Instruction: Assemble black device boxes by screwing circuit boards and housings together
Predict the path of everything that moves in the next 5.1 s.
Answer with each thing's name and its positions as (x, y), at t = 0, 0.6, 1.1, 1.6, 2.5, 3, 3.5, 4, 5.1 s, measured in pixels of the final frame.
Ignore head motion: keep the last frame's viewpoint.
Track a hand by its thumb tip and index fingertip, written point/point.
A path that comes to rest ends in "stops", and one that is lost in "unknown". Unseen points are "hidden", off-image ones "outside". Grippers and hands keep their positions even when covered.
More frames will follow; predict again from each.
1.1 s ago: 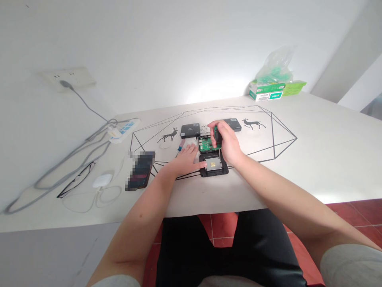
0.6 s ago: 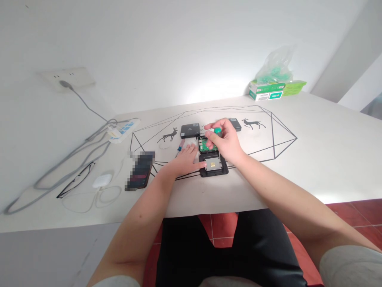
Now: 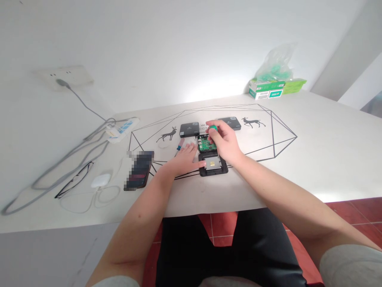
green-handled screwdriver: (214, 136) (215, 138) (217, 136) (215, 133) (217, 135) (215, 138) (218, 133) (220, 134) (238, 137)
left hand: (206, 162)/(196, 146) (206, 161)/(196, 147) (206, 161)/(196, 146) (206, 162)/(196, 146) (206, 162)/(196, 146) (207, 162)/(197, 147) (206, 163)/(198, 147) (205, 162)/(197, 146) (218, 181)/(214, 163)
right hand: (209, 128)/(206, 126) (214, 124)/(204, 127) (206, 130)/(205, 130) (208, 129)/(209, 127) (210, 131)/(216, 132) (216, 129)/(211, 131) (215, 130)/(215, 131) (214, 124)/(219, 124) (234, 133)/(234, 130)

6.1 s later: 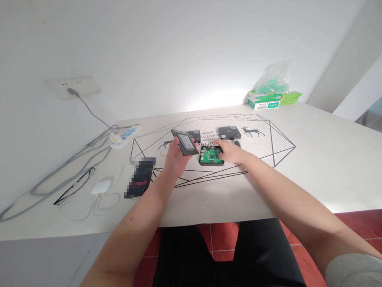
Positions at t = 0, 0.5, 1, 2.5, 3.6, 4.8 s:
black device cover with metal plate and label: (185, 143) (187, 143) (189, 144) (192, 143) (211, 155) (211, 156)
left hand: (177, 136)/(189, 138) (185, 136)/(185, 138) (185, 133)/(189, 141) (189, 139)/(187, 136) (206, 172)/(204, 151) (206, 163)/(201, 149)
right hand: (221, 155)/(213, 145) (223, 156)/(214, 150) (222, 153)/(214, 148) (214, 142)/(213, 143) (214, 167)/(207, 150) (219, 169)/(215, 146)

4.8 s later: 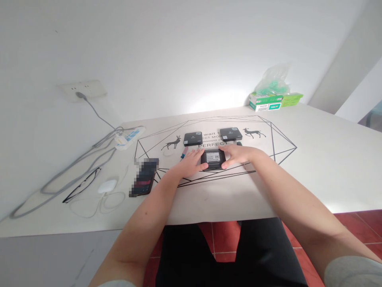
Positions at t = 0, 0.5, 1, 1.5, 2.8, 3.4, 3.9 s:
left hand: (208, 164)/(203, 151) (209, 165)/(205, 151) (210, 166)/(205, 151) (210, 166)/(206, 152) (196, 150)/(199, 151) (194, 148)/(196, 151) (192, 150)/(193, 152)
right hand: (220, 169)/(217, 148) (219, 167)/(217, 148) (220, 168)/(217, 149) (220, 172)/(215, 148) (217, 146)/(222, 153) stops

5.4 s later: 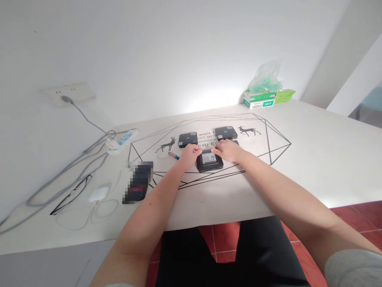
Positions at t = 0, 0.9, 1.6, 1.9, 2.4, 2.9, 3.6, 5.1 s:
left hand: (200, 151)/(201, 153) (198, 152)/(201, 153) (191, 149)/(193, 153) (192, 150)/(193, 154) (195, 149)/(195, 153) (200, 165)/(202, 166) (200, 159)/(201, 159) (208, 145)/(206, 152)
right hand: (210, 149)/(217, 152) (211, 149)/(217, 152) (211, 149)/(216, 152) (211, 148)/(217, 153) (208, 154)/(212, 158) (209, 152)/(211, 155) (211, 150)/(209, 153) (203, 148)/(205, 149)

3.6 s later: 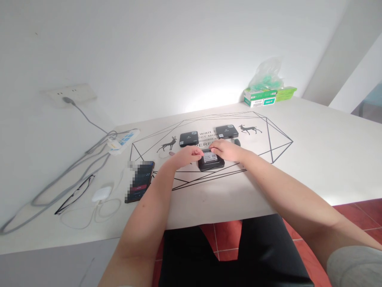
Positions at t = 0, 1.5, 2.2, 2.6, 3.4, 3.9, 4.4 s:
left hand: (201, 158)/(202, 158) (209, 144)/(207, 151) (182, 155)/(180, 150) (187, 150)/(190, 148) (198, 170)/(199, 151) (207, 176)/(202, 150) (209, 174)/(203, 150)
right hand: (212, 149)/(210, 152) (204, 147)/(206, 148) (213, 150)/(216, 152) (213, 152)/(216, 153) (217, 148)/(216, 150) (217, 168)/(208, 145) (231, 144)/(233, 137)

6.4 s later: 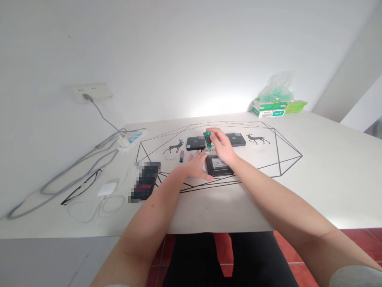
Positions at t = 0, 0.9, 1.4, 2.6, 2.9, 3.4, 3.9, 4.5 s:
right hand: (210, 134)/(206, 132) (209, 139)/(207, 133) (207, 139)/(206, 133) (207, 142)/(207, 133) (207, 142)/(207, 132) (208, 140)/(207, 133) stops

